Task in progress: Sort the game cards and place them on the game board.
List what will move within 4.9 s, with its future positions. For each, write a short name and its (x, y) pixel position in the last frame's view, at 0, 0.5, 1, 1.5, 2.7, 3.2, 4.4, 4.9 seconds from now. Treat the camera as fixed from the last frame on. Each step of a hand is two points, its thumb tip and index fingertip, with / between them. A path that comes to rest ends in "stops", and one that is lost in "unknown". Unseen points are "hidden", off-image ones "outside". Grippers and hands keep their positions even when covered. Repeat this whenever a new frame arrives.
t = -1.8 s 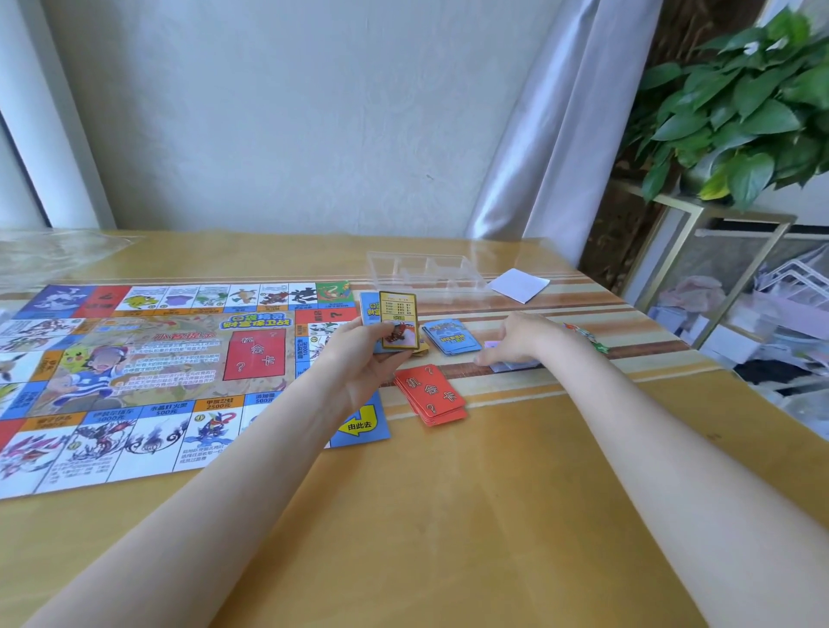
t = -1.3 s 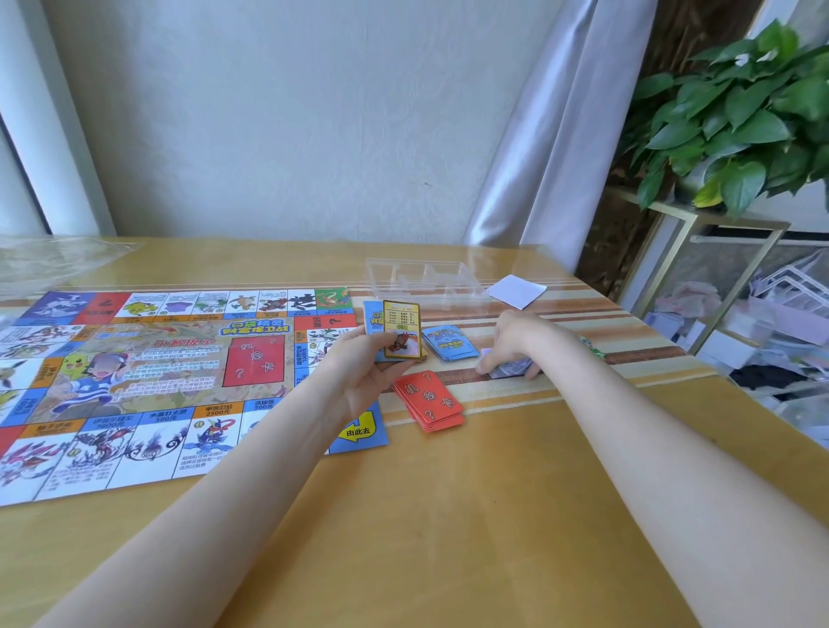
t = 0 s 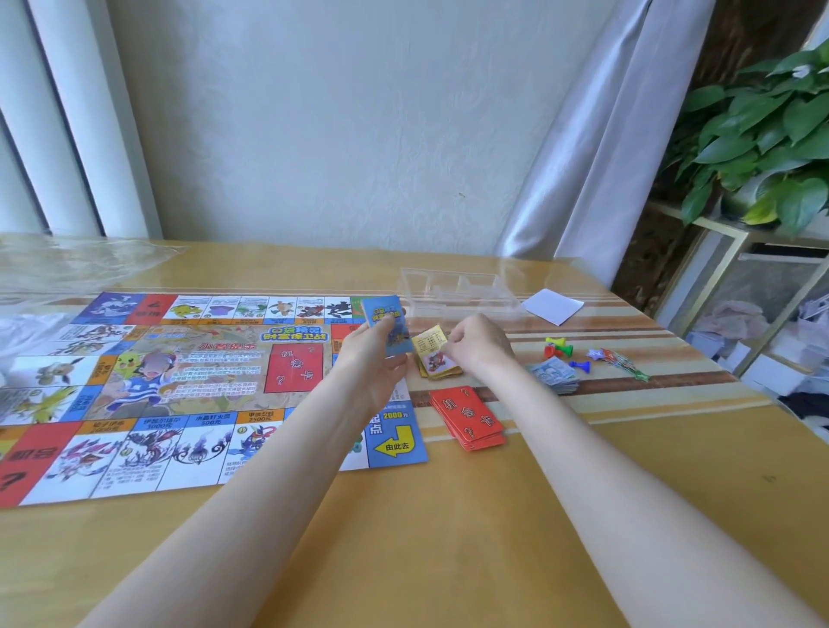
bunch of mixed game cards: (386, 321) (411, 332) (392, 323) (420, 323) (394, 317) (391, 326) (389, 312) (382, 321)
blue game card: (386, 321) (411, 332) (392, 323) (481, 342) hidden hidden hidden hidden
yellow game card: hidden hidden hidden (405, 319) (414, 316) (433, 357) (435, 362) hidden
yellow game card: hidden hidden hidden hidden hidden hidden (427, 313) (444, 360)
blue game card: hidden hidden hidden hidden hidden hidden (374, 308) (359, 316)
left hand: (394, 318)/(401, 323) (416, 329)/(426, 333) (399, 315)/(409, 318) (418, 321)/(431, 323) (407, 313)/(414, 317) (396, 323)/(401, 327) (410, 322)/(412, 316) (391, 330)/(388, 326)
right hand: (454, 349)/(452, 362) (442, 351)/(441, 341) (420, 303)/(418, 313) (493, 345)/(500, 346) (406, 316)/(420, 311) (429, 358)/(449, 347) (423, 310)/(431, 308) (433, 332)/(441, 323)

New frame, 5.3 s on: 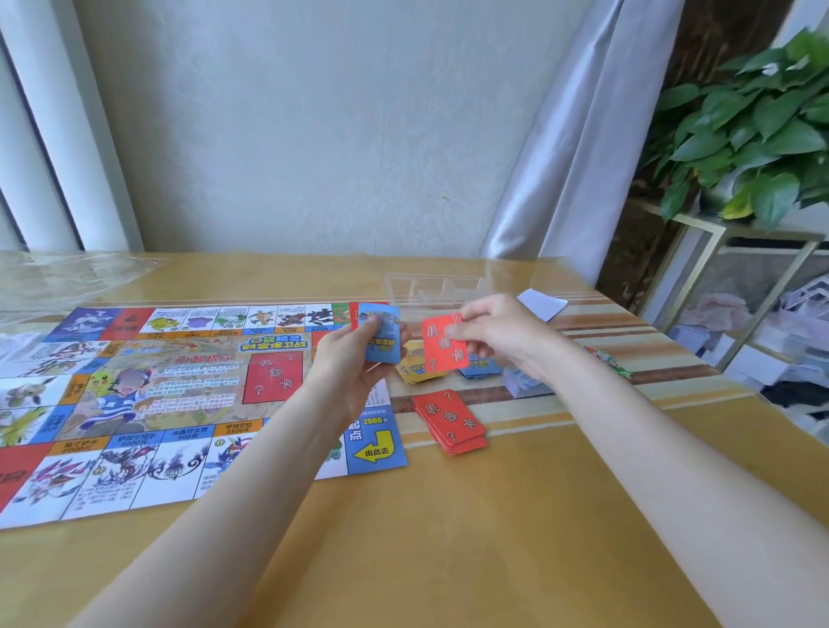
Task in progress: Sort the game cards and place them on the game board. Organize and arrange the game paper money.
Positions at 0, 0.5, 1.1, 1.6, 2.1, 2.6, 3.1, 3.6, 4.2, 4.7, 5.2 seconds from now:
bunch of mixed game cards: (378, 331) (386, 322) (392, 330) (455, 411) hidden hidden hidden hidden hidden hidden hidden
red game card: (444, 343) (451, 418) (451, 418) hidden hidden hidden hidden hidden hidden hidden hidden
blue game card: (380, 331) (414, 340) (462, 355) (473, 355) (473, 355) hidden hidden hidden hidden hidden hidden
stack of red cards: (449, 421) (449, 421) (449, 421) (449, 421) (454, 424) (493, 426) stops
stack of paper money: (523, 382) (523, 382) (523, 382) (523, 382) (523, 382) (523, 382) (523, 382) (523, 382) (543, 386) (523, 333) (507, 348)
left hand: (379, 317)/(391, 321) (414, 327)/(415, 323) (392, 318)/(397, 318) (424, 371)/(411, 376) (440, 371)/(430, 382) (407, 339)/(410, 353) (440, 352)/(406, 321) (454, 321)/(435, 306) (471, 342)/(482, 338) (483, 339)/(494, 330) (495, 339)/(502, 327)
right hand: (444, 334)/(444, 330) (417, 340)/(420, 346) (476, 349)/(469, 344) (459, 410)/(464, 391) (441, 446)/(430, 379) (440, 388)/(431, 345) (453, 357)/(466, 341) (516, 316)/(505, 325) (529, 389)/(511, 371) (501, 332)/(507, 319) (488, 336)/(500, 339)

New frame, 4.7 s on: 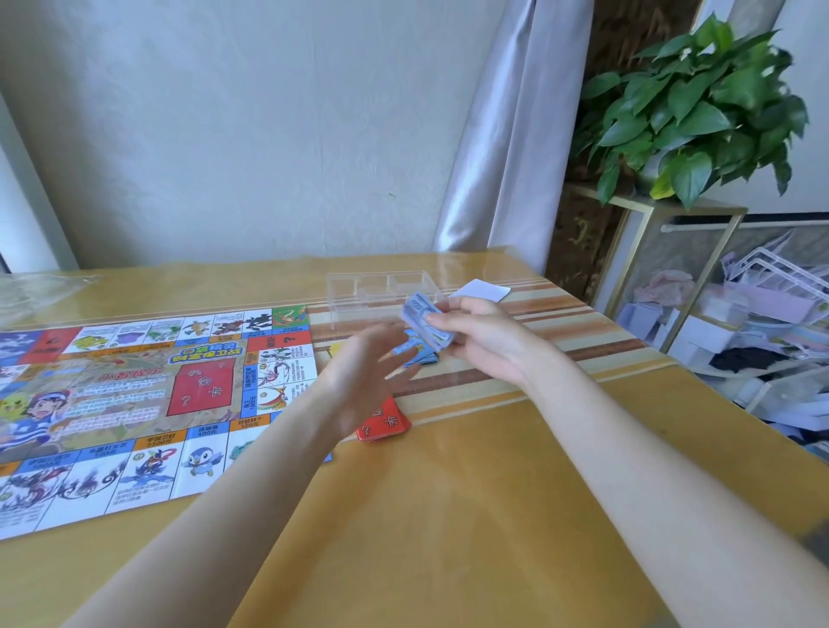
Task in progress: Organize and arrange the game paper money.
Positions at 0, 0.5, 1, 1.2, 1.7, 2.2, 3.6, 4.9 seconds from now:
stack of paper money: (426, 322) (415, 338) (421, 341) (425, 354) (438, 360) (452, 343) (457, 357) (501, 413)
blue banknote: hidden (415, 330) (460, 316) (491, 348) (504, 372) stops
green banknote: hidden hidden (426, 336) (429, 349) (443, 354) (458, 329) (528, 403) (528, 403)
purple banknote: hidden hidden hidden hidden hidden hidden (519, 306) (551, 434)
blue banknote: hidden hidden hidden hidden hidden hidden (456, 352) (488, 398)
left hand: (404, 331)/(415, 322) (416, 331)/(425, 318) (427, 332)/(422, 319) (434, 346)/(427, 330) (447, 354)/(442, 338) (458, 334)/(466, 323) (457, 344)/(457, 336) (495, 389)/(495, 384)
right hand: (422, 323)/(426, 310) (410, 328)/(423, 329) (455, 323)/(451, 318) (487, 351)/(492, 341) (491, 360)/(508, 340) (458, 344)/(468, 334) (508, 324)/(510, 316) (530, 400)/(545, 384)

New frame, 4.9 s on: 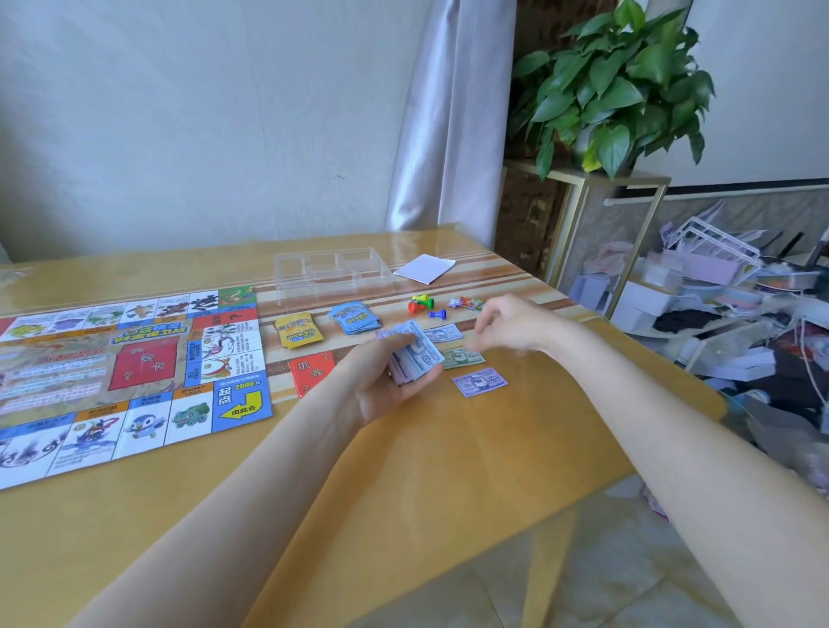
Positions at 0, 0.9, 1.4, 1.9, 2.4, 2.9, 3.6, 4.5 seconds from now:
stack of paper money: (411, 352) (381, 329) (388, 331) (387, 328) (396, 320) (400, 320) (396, 330) (414, 354)
blue banknote: (414, 350) (440, 315) (442, 334) (442, 334) hidden hidden hidden hidden
blue banknote: hidden (387, 325) (394, 327) (450, 308) (441, 337) (447, 334) stops
green banknote: hidden hidden hidden (394, 321) (402, 315) (408, 310) (458, 351) (463, 357)
pink banknote: hidden hidden hidden hidden hidden hidden (404, 325) (455, 343)
left hand: (423, 342)/(424, 339) (388, 326)/(388, 315) (396, 328)/(395, 318) (397, 320)/(395, 312) (407, 314)/(402, 313) (414, 308)/(420, 306) (404, 333)/(401, 320) (428, 361)/(431, 344)
right hand: (458, 352)/(473, 338) (448, 317)/(446, 311) (439, 319)/(445, 305) (450, 297)/(441, 295) (438, 329)/(433, 320) (409, 316)/(413, 311) (460, 345)/(453, 342) (450, 344)/(444, 333)

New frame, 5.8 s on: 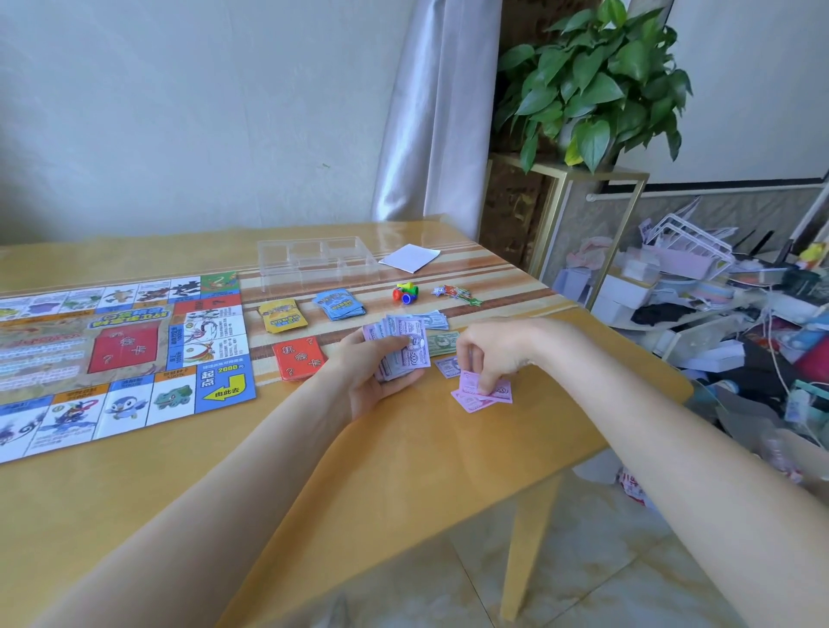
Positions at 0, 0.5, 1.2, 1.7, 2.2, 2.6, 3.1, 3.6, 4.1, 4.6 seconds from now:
stack of paper money: (398, 346) (422, 352) (405, 345) (388, 341) (380, 324) (367, 322) (368, 323) (375, 324) (402, 341) (416, 348)
purple banknote: (412, 343) (439, 351) (449, 350) (465, 367) (465, 367) (465, 367) (465, 367) (465, 367) (465, 367) hidden
blue banknote: hidden hidden (419, 343) (402, 340) (405, 319) (429, 317) stops
purple banknote: hidden hidden hidden hidden hidden (378, 317) (379, 318) (385, 319) (441, 343) (470, 367)
left hand: (413, 346)/(409, 335) (437, 354)/(439, 342) (420, 347)/(419, 331) (404, 344)/(398, 327) (399, 322)/(398, 313) (385, 318)/(380, 307) (386, 321)/(385, 308) (394, 322)/(390, 311) (417, 341)/(421, 330) (440, 350)/(431, 337)
right hand: (483, 393)/(466, 372) (478, 399)/(454, 382) (446, 338)/(434, 322) (467, 356)/(467, 348) (418, 314)/(421, 308) (453, 312)/(456, 307) (430, 322)/(421, 305) (408, 301)/(404, 295) (451, 341)/(464, 343) (453, 328)/(487, 336)

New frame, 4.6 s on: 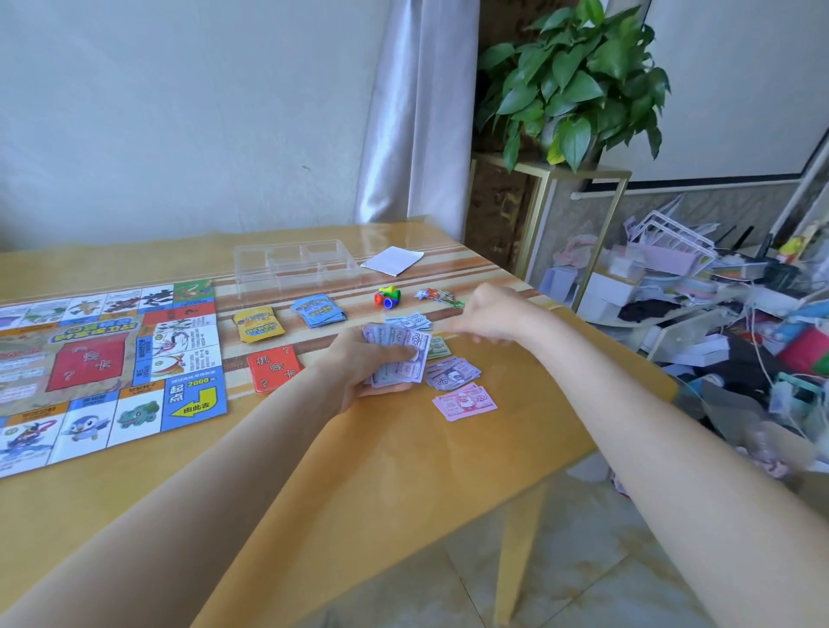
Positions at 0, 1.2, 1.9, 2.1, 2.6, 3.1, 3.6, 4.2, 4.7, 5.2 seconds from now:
stack of paper money: (396, 355) (382, 335) (368, 330) (362, 329) (361, 323) (359, 320) (362, 322) (367, 323) (366, 318) (386, 335)
blue banknote: hidden (391, 325) (391, 329) (395, 326) (402, 312) (408, 322) (405, 322) (403, 322) (409, 324) hidden
purple banknote: hidden hidden hidden hidden (375, 336) (373, 331) (375, 331) (380, 333) (377, 325) (420, 335)
left hand: (421, 356)/(412, 342) (387, 309)/(408, 316) (379, 329)/(379, 314) (375, 321)/(386, 314) (376, 317)/(378, 305) (371, 313)/(369, 306) (374, 314)/(370, 308) (377, 317)/(375, 310) (380, 305)/(387, 303) (398, 342)/(407, 330)
right hand: (434, 333)/(469, 341) (398, 329)/(394, 312) (391, 320)/(390, 312) (399, 320)/(401, 314) (402, 300)/(402, 292) (411, 314)/(427, 308) (417, 332)/(395, 312) (410, 329)/(384, 316) (366, 321)/(360, 290) (427, 325)/(427, 316)

